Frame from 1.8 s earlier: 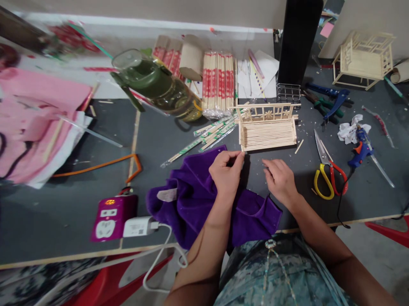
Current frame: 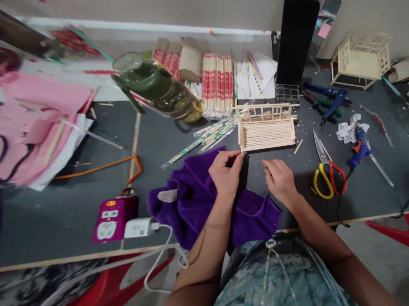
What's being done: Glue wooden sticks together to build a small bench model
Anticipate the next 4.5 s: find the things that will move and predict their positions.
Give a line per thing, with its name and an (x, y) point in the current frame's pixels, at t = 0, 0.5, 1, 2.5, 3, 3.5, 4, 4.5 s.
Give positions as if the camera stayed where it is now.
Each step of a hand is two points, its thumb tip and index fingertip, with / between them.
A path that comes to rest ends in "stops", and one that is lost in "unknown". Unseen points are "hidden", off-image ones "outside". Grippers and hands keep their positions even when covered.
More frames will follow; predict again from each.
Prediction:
left hand: (242, 154)/(241, 154) (210, 153)/(221, 162) (214, 148)/(217, 149) (227, 150)/(226, 147) (227, 146)/(214, 138) (216, 115)/(223, 116) (226, 122)/(233, 119) (228, 122)/(230, 120)
right hand: (267, 169)/(259, 163) (268, 170)/(262, 168) (269, 171)/(269, 171) (257, 193)/(254, 199) (261, 187)/(254, 185) (309, 122)/(307, 117) (298, 120)/(296, 116) (300, 120)/(296, 116)

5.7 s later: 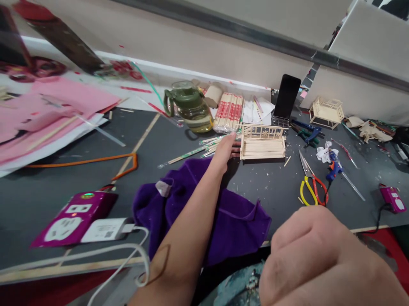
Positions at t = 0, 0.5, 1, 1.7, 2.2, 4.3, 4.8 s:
wooden stick bench model: (263, 144) (262, 143) (262, 143) (261, 143) (254, 134) (261, 142) (261, 142)
translucent green water bottle: (197, 116) (197, 116) (197, 116) (197, 116) (197, 116) hidden (260, 192)
green bottle lid with loop handle: (185, 94) (185, 94) (185, 94) (185, 94) (185, 94) hidden (273, 183)
left hand: (236, 131)/(237, 138) (240, 133)/(238, 139) (246, 138)/(239, 137) (244, 136)/(241, 137) (219, 125)/(226, 129) unknown

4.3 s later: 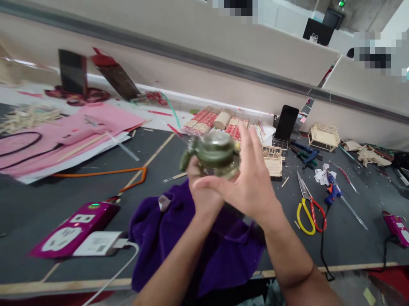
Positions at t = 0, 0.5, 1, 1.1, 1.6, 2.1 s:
translucent green water bottle: hidden (257, 212) (254, 235) (257, 251) (258, 221) (260, 220)
green bottle lid with loop handle: hidden (267, 203) (271, 231) (272, 247) (270, 211) (278, 209)
right hand: (199, 172)/(238, 122) (248, 209)/(265, 187) (251, 263)/(261, 211) (271, 305)/(258, 226) (284, 213)/(267, 202) (277, 212)/(274, 188)

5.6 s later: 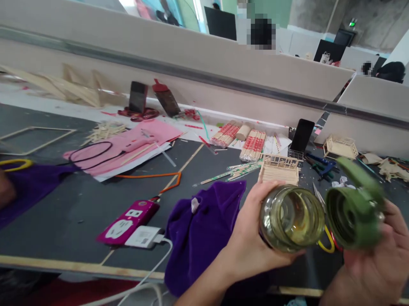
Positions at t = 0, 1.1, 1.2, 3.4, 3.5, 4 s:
translucent green water bottle: (289, 218) (280, 227) (277, 231) (210, 149) stops
green bottle lid with loop handle: hidden (300, 217) (299, 222) (202, 135) stops
left hand: (300, 250)/(278, 186) (298, 256)/(261, 183) (298, 264)/(260, 184) (223, 153)/(201, 147) (227, 161)/(208, 153) (242, 174)/(240, 173)

